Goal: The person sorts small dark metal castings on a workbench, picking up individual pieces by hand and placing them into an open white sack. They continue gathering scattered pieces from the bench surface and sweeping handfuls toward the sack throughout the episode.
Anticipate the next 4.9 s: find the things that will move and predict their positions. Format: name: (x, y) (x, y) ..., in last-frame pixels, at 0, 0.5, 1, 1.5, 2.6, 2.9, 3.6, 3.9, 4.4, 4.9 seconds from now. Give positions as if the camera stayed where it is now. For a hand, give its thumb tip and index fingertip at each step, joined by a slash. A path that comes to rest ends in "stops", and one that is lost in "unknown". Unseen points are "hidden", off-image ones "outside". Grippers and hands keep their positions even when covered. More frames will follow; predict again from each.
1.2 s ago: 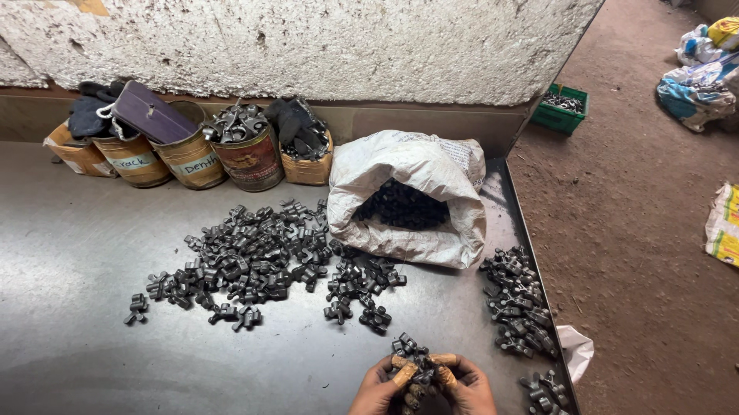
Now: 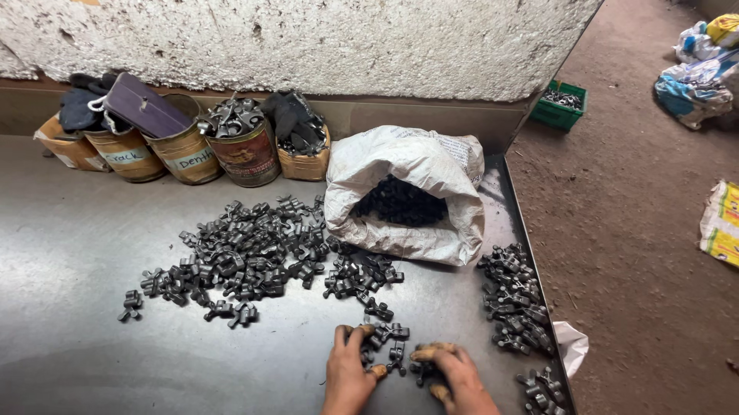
handful of dark metal castings: (425, 370) (440, 364) (424, 361) (427, 332) (449, 298) hidden hidden hidden hidden hidden
small bunch of dark metal castings: (386, 344) (397, 345) (392, 344) (392, 345) (389, 349) (388, 351) (414, 364) (411, 361) (395, 348) (427, 356)
left hand: (384, 371)/(370, 327) (400, 374)/(384, 336) (391, 367)/(370, 324) (385, 363)/(372, 324) (383, 366)/(374, 322) (379, 366)/(372, 323) (413, 373)/(409, 354) (412, 377)/(403, 362) (380, 364)/(371, 331) (409, 376)/(402, 340)
right hand: (433, 390)/(423, 357) (449, 369)/(449, 350) (433, 351)/(431, 338) (419, 344)/(423, 324) (425, 324)/(429, 290) (413, 377)/(407, 353) (435, 375)/(432, 359) (428, 376)/(423, 363) (400, 365)/(397, 327) (454, 361)/(457, 337)

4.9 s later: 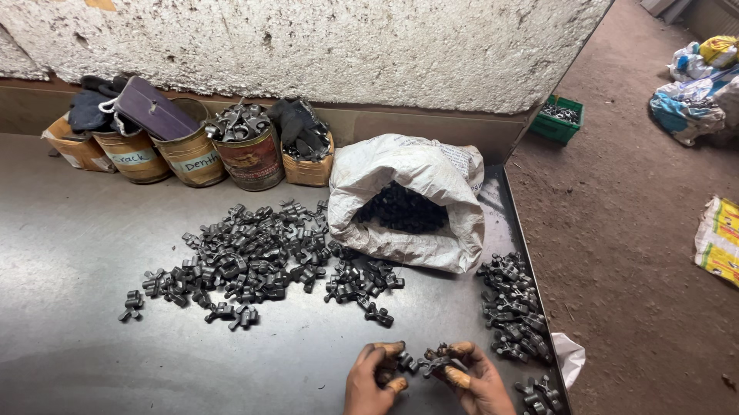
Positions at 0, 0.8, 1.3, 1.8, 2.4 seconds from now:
small bunch of dark metal castings: (425, 363) (409, 353) hidden hidden hidden
large pile of dark metal castings: (246, 258) (246, 258) (246, 258) (236, 257) (332, 335)
left hand: (407, 383)/(401, 346) (402, 367)/(389, 355) (238, 319)/(172, 282) (236, 316)/(210, 269) (341, 376)/(306, 322)
right hand: (451, 369)/(454, 345) (419, 347)/(417, 336) (340, 285)/(339, 266) (268, 290)/(250, 243) (355, 337)/(328, 304)

